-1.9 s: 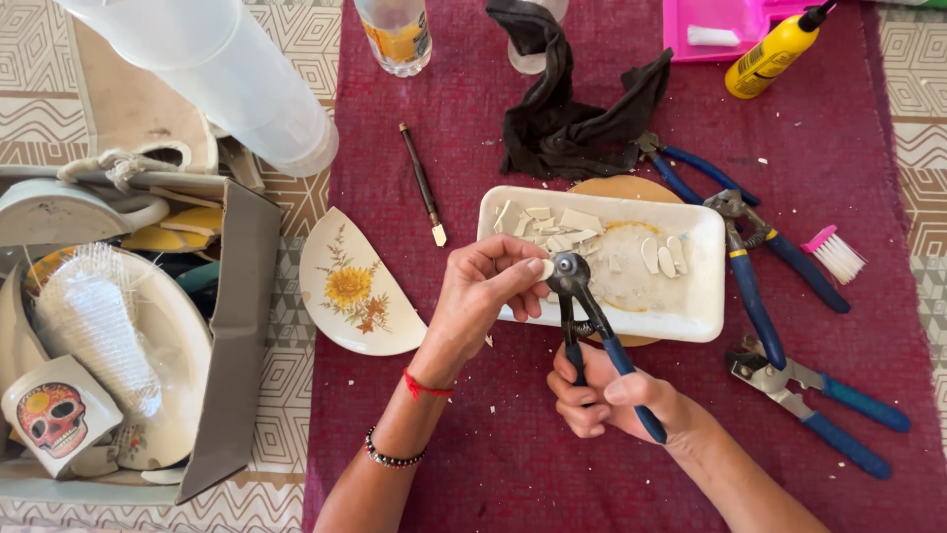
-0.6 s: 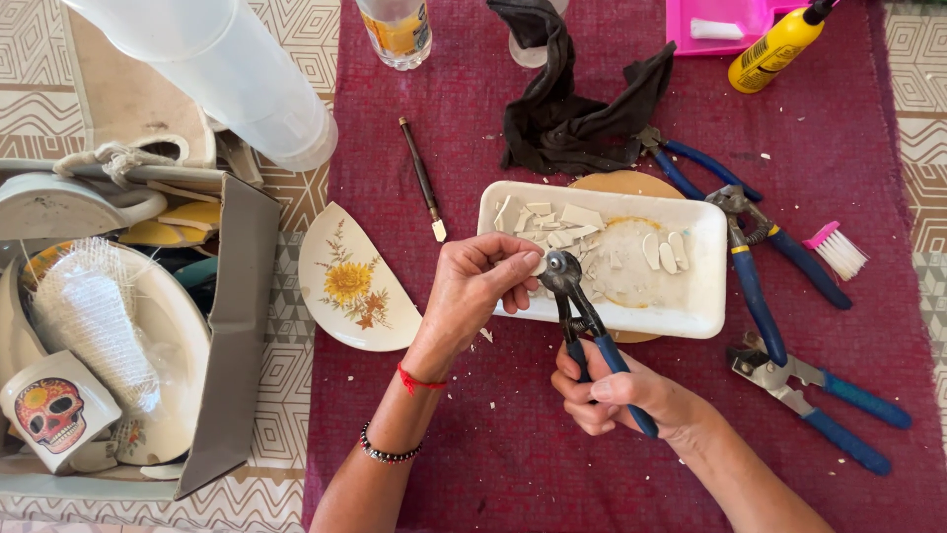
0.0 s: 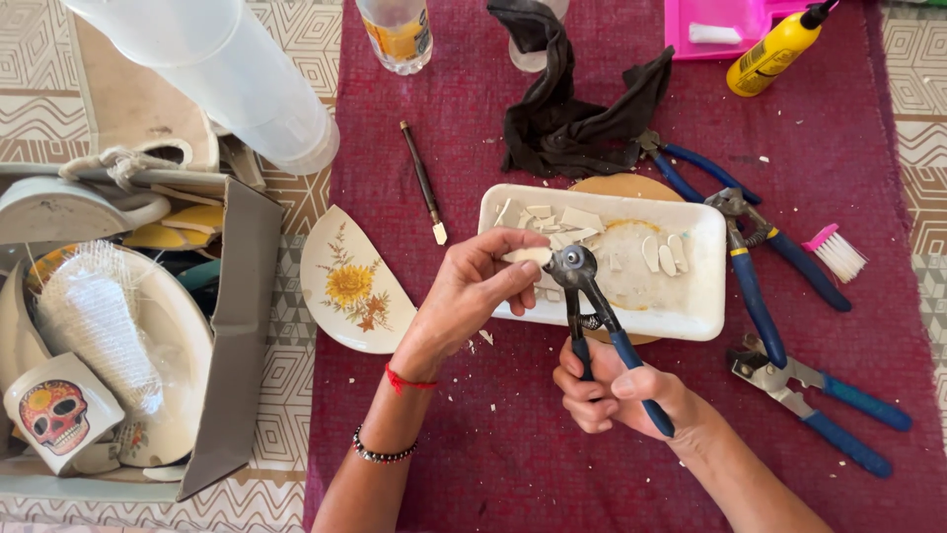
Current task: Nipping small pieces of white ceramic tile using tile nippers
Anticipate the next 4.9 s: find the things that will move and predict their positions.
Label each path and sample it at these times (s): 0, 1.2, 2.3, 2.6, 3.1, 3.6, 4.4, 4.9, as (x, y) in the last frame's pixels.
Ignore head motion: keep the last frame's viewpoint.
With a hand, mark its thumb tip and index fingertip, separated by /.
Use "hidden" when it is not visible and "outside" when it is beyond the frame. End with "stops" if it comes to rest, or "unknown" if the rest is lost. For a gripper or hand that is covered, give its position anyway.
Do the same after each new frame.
left hand: (537, 266)/(546, 244) (529, 250)/(535, 254) (533, 256)/(525, 263) (533, 256)/(522, 262) (532, 257)/(521, 265) (531, 255)/(525, 228) (536, 261)/(540, 251) (537, 261)/(540, 251)
right hand: (612, 389)/(583, 375) (609, 389)/(581, 373) (599, 400)/(577, 378) (591, 396)/(577, 378) (587, 397)/(575, 379) (596, 393)/(577, 378) stops

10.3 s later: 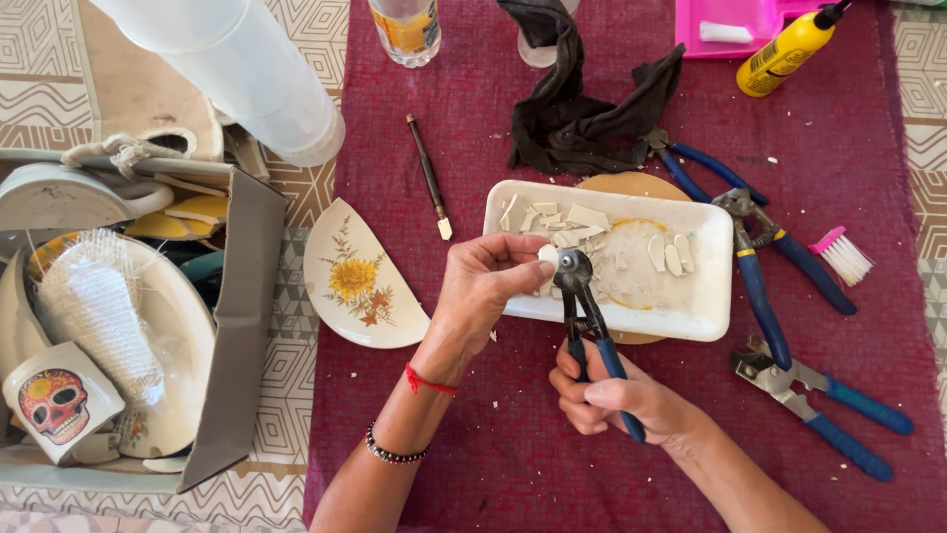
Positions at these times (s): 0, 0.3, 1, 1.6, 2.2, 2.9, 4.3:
right hand: (584, 393)/(578, 376) (601, 395)/(581, 379) (601, 398)/(575, 378) (584, 388)/(583, 377) (604, 392)/(580, 380) (582, 381)/(581, 375) (593, 393)/(577, 377)

